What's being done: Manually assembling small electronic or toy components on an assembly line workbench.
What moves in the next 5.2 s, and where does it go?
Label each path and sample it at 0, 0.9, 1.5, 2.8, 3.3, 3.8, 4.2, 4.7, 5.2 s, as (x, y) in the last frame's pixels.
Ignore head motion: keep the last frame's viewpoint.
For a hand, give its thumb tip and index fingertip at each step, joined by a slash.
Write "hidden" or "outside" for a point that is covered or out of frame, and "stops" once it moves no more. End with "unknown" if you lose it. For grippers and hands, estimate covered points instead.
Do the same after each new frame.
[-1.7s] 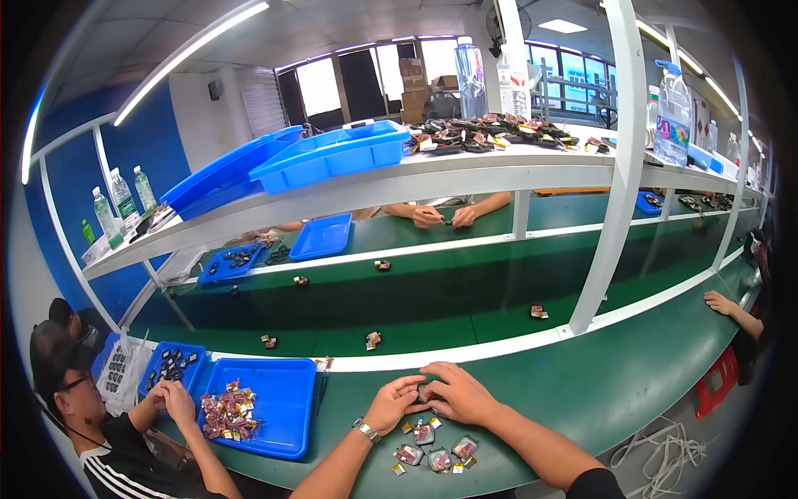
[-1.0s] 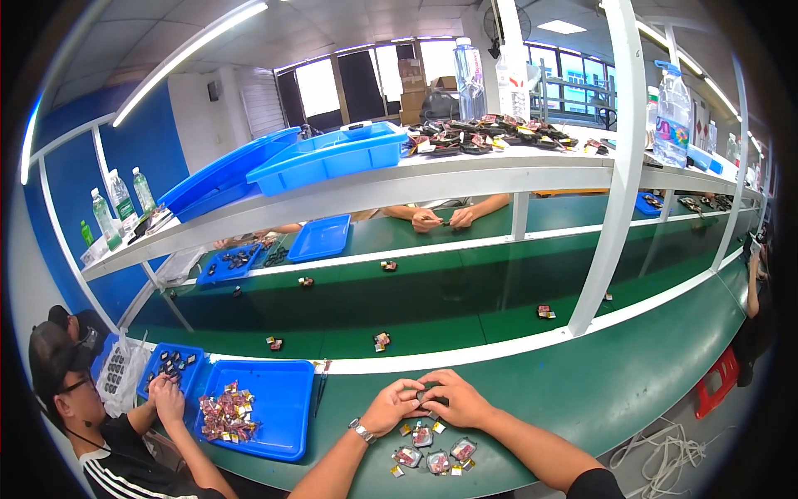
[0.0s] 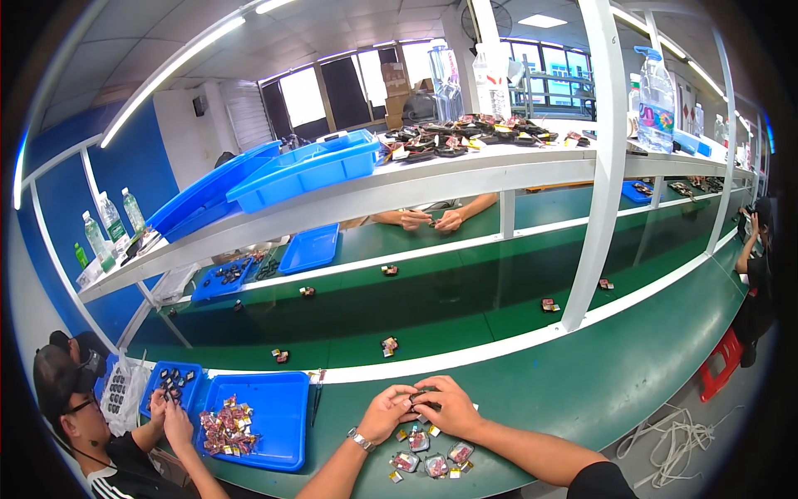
small black electronic module with battery: (416, 400) (416, 401) (416, 393) (409, 396) (411, 399) (429, 391) (438, 392) (485, 326) (526, 315)
small black electronic module with battery: (389, 347) (389, 347) (389, 347) (389, 347) (389, 347) (389, 347) (389, 347) (389, 347) (486, 334)
right hand: (419, 407)/(417, 400) (422, 408)/(418, 403) (417, 408)/(411, 399) (420, 402)/(418, 394) (419, 404)/(417, 397) (421, 405)/(423, 401) (423, 399)/(420, 390) (484, 317)/(490, 310) (454, 335)/(472, 319)

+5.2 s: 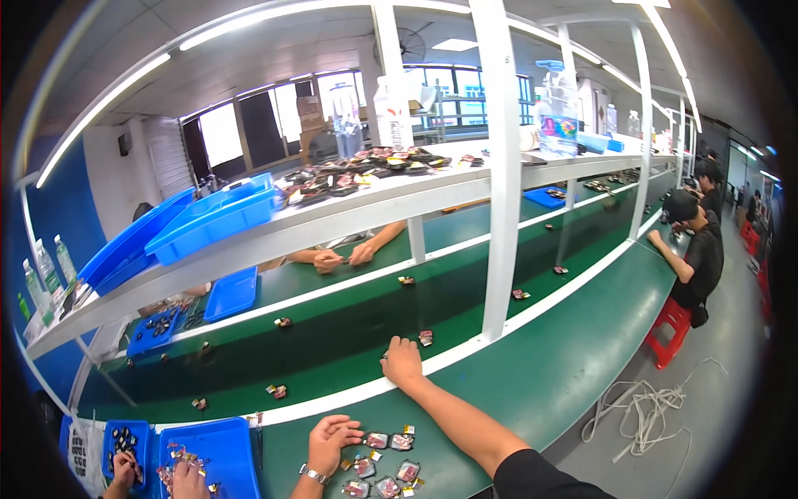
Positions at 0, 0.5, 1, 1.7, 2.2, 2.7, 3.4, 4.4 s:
small black electronic module with battery: (385, 359) (328, 439) (321, 432) (333, 430) (343, 429) (341, 426) (343, 420) (337, 425)
right hand: (380, 363)/(395, 346) (365, 438)/(348, 415) (360, 431)/(356, 425) (360, 436)/(357, 431) (357, 437)/(355, 432) (355, 436)/(350, 430) (353, 434)/(347, 427) (357, 429)/(350, 424)

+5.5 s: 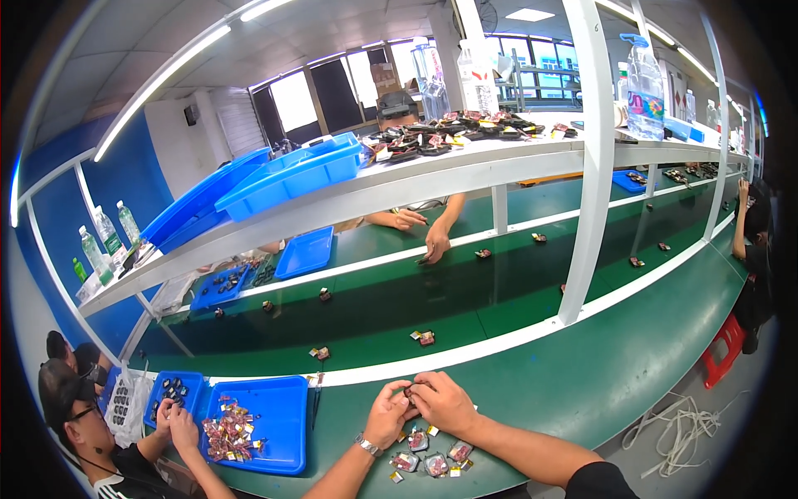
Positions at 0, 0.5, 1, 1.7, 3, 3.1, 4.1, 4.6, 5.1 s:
small black electronic module with battery: (410, 392) (454, 328) (468, 331) stops
small black electronic module with battery: (426, 338) (426, 338) (432, 340) (413, 406) (400, 391) (401, 390) (408, 399) stops
left hand: (407, 398)/(408, 385) (394, 387)/(394, 373) (393, 385)/(398, 378) (408, 400)/(410, 388) (402, 396)/(404, 382) (402, 396)/(405, 383) (407, 403)/(411, 391) unknown
right hand: (416, 399)/(417, 392) (478, 321)/(482, 308) (435, 343)/(448, 326) (421, 417)/(423, 391) (418, 400)/(409, 391) (418, 400)/(409, 391) (417, 410)/(413, 403) (415, 406)/(409, 398) (416, 403)/(408, 397)

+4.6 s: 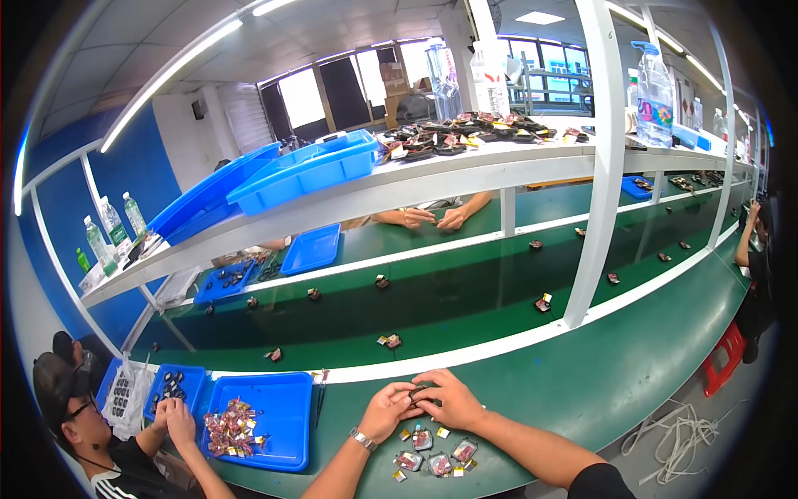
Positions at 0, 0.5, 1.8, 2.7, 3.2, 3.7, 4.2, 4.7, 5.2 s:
small black electronic module with battery: (416, 394) (411, 392) (401, 399) (411, 392) (422, 393) (482, 312) (534, 311) stops
small black electronic module with battery: (391, 341) (391, 341) (391, 341) (391, 341) (391, 341) (391, 341) (405, 390) (405, 402) (398, 400)
right hand: (421, 405)/(416, 397) (422, 402)/(414, 396) (422, 397)/(417, 388) (420, 400)/(418, 394) (426, 398)/(426, 388) (494, 316)/(492, 302) (437, 389)/(424, 357) (422, 396)/(422, 384) (426, 400)/(420, 393)

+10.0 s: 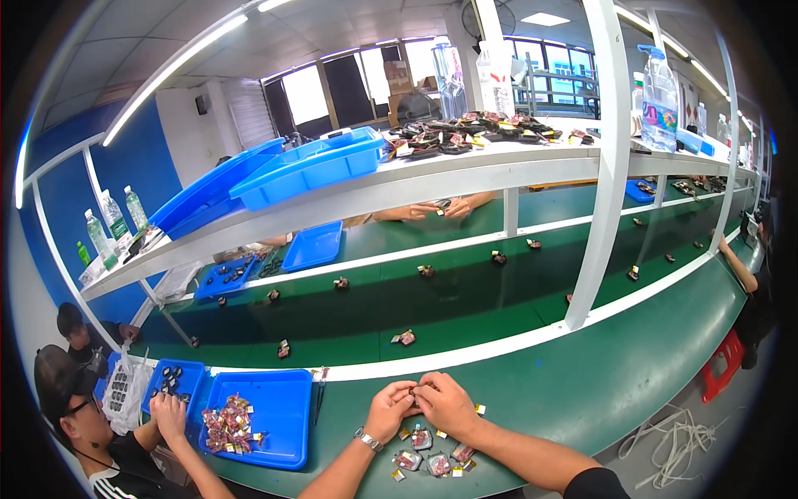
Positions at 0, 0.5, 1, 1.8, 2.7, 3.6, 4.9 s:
small black electronic module with battery: (414, 394) (411, 394) (419, 393) (414, 388) (468, 330) (499, 319) (499, 319)
small black electronic module with battery: (405, 337) (405, 337) (405, 337) (405, 337) (405, 337) (405, 413) (417, 395)
left hand: (411, 395)/(415, 385) (410, 394)/(413, 385) (412, 393)/(414, 386) (414, 397)/(416, 384) (402, 389)/(401, 376) (410, 393)/(423, 387) (416, 404)/(420, 387)
right hand: (420, 398)/(420, 393) (422, 400)/(420, 394) (421, 394)/(419, 384) (422, 399)/(422, 396) (468, 323)/(477, 314) (434, 412)/(414, 386) (430, 405)/(427, 402)

